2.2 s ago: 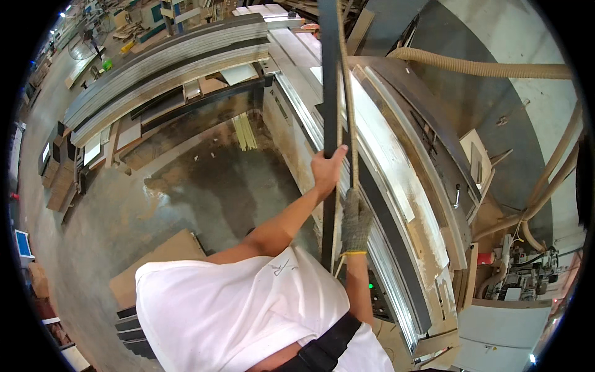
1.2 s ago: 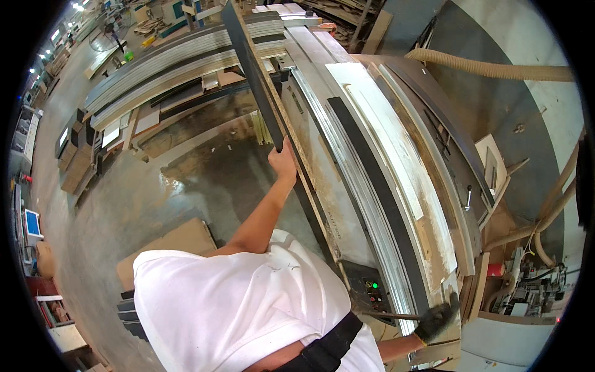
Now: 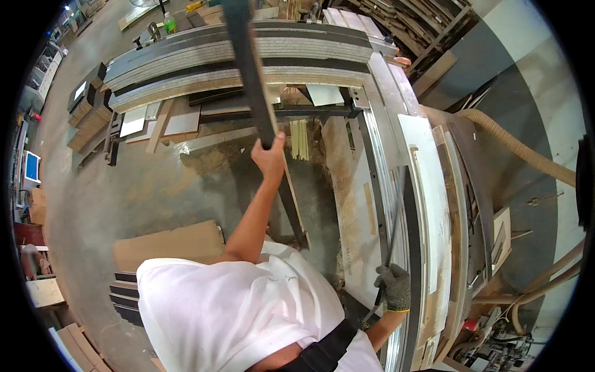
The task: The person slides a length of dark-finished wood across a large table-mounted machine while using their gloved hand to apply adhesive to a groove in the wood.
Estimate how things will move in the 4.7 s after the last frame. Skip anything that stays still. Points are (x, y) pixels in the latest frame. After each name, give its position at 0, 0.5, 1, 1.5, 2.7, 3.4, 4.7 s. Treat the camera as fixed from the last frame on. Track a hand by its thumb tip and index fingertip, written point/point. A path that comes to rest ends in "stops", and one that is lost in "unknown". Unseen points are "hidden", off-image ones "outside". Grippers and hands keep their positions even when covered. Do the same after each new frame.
long dark-finished board: (267, 128) (209, 137) (215, 87) (222, 67) (272, 58) (340, 82) hidden
thin wooden offcut strip: (391, 244) (375, 240) (375, 204) (355, 182) (336, 202) (348, 244) outside
left hand: (278, 133)/(275, 141) (159, 108)/(173, 108) (163, 86)/(176, 85) (184, 67)/(192, 64) (200, 56)/(208, 61) (368, 226)/(371, 226) outside
right hand: (380, 269)/(379, 275) (365, 271)/(363, 273) (363, 226)/(361, 233) (337, 209)/(336, 215) (314, 221)/(310, 232) (319, 258)/(317, 263) outside

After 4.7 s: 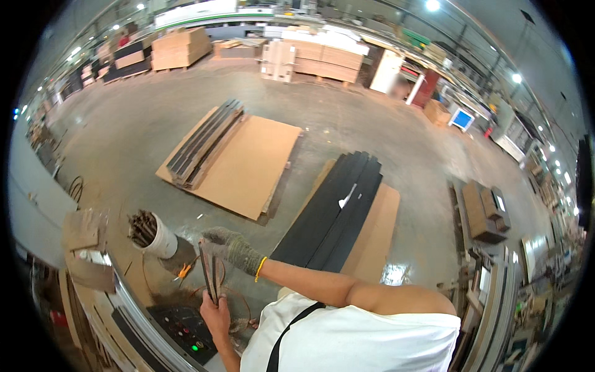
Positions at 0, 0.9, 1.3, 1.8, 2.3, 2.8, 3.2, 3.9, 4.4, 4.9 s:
thin wooden offcut strip: (210, 274) (199, 235) (174, 256) (151, 238) (128, 218) (131, 214) (137, 213) (139, 228) hidden hidden
left hand: (222, 297)/(217, 295) (201, 251)/(194, 253) (181, 261)/(174, 260) (177, 301)/(175, 304) (224, 333)/(230, 331) (215, 320)/(221, 319) (207, 325)/(213, 324) (222, 316)/(229, 318) (217, 299)/(222, 298) (230, 302)/(232, 298)
right hand: (208, 246)/(207, 237) (205, 223)/(198, 215) (184, 244)/(176, 241) (164, 219)/(163, 220) (133, 214)/(134, 214) (131, 206)/(131, 208) (139, 204)/(138, 207) (140, 222)/(141, 222) (157, 228)/(156, 228) (157, 260)/(159, 263)

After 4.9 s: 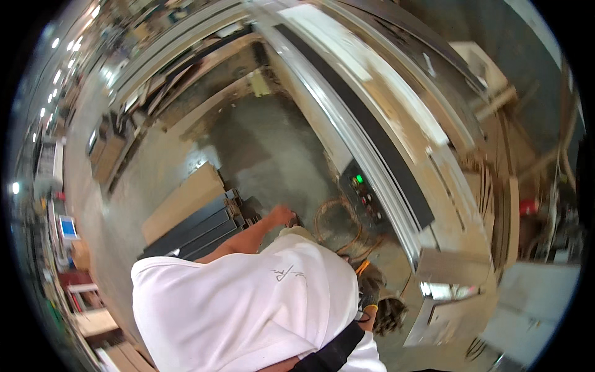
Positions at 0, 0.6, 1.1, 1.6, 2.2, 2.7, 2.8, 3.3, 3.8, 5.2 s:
long dark-finished board: (363, 116) (363, 116) (363, 116) (363, 116) (363, 116) (363, 116) (363, 116) (363, 116) (328, 81) (324, 73)
left hand: (291, 215)/(289, 219) (244, 214)/(243, 213) (245, 210)/(244, 208) (251, 183)/(251, 183) (245, 180)/(246, 186) (240, 176)/(241, 181) (240, 174)/(241, 176) (234, 182)/(236, 181) (265, 162)/(267, 160) (292, 42)/(303, 49)
right hand: (361, 281)/(363, 278) (337, 157)/(346, 152) (324, 98)/(334, 89) (326, 102)/(337, 85) (351, 118)/(363, 100) (359, 118)/(368, 102) (362, 116)/(371, 99) (334, 100)/(347, 83) (333, 101)/(349, 80) (361, 123)/(377, 120)

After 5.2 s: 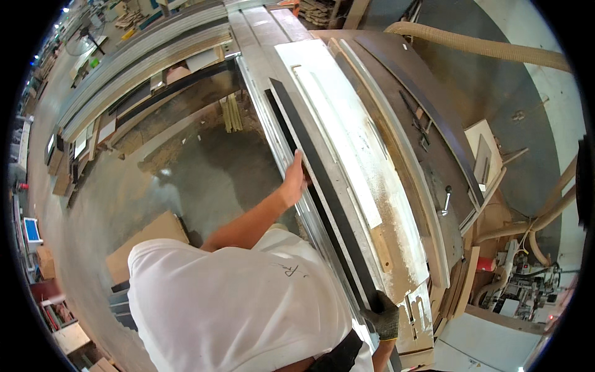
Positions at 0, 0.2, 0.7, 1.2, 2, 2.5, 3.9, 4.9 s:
long dark-finished board: (327, 191) (334, 188) (359, 200) (344, 204) (338, 185) (392, 201) (416, 175) (412, 181)
left hand: (297, 150)/(308, 157) (317, 163)/(340, 174) (340, 165)/(341, 175) (311, 126)/(320, 134) (311, 134)/(324, 146) (346, 151)/(362, 157) (355, 108)/(353, 103) (359, 110)/(353, 103)
right hand: (361, 310)/(376, 296) (370, 309)/(371, 298) (391, 303)/(387, 297) (429, 302)/(425, 297) (365, 297)/(380, 281) (406, 315)/(431, 304) (443, 307)/(461, 293) (431, 296)/(446, 285)

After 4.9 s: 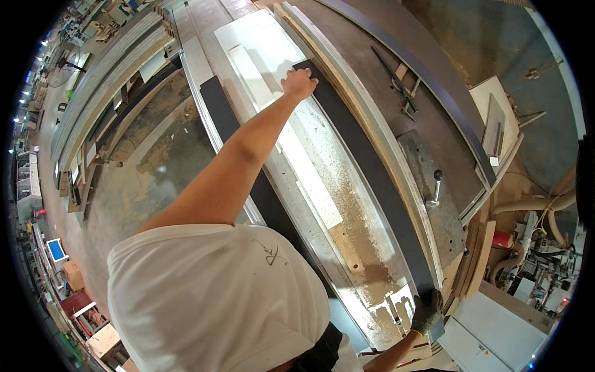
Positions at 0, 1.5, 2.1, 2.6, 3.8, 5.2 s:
right hand: (417, 301)/(436, 291) (412, 294)/(430, 286) (410, 294)/(426, 285) (409, 292)/(425, 283) (406, 290)/(422, 281) (417, 311)/(419, 310)

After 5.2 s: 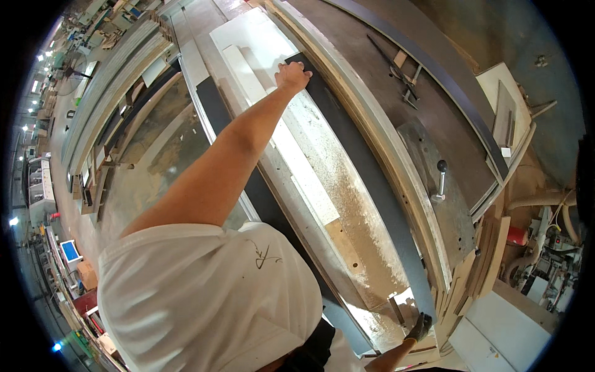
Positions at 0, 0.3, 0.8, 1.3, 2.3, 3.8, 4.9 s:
long dark-finished board: (374, 175) (371, 173) (368, 163) (356, 142) (342, 116) (344, 119) (333, 107)
left hand: (308, 73)/(300, 69) (306, 72)/(298, 67) (303, 66)/(296, 62) (294, 51)/(287, 48) (278, 37)/(272, 29) (297, 68)/(283, 59) unknown
right hand: (423, 312)/(425, 312) (425, 312)/(427, 314) (427, 309)/(432, 309) (425, 297)/(426, 299) (415, 278)/(412, 273) (416, 271)/(422, 265) (407, 242)/(407, 238)

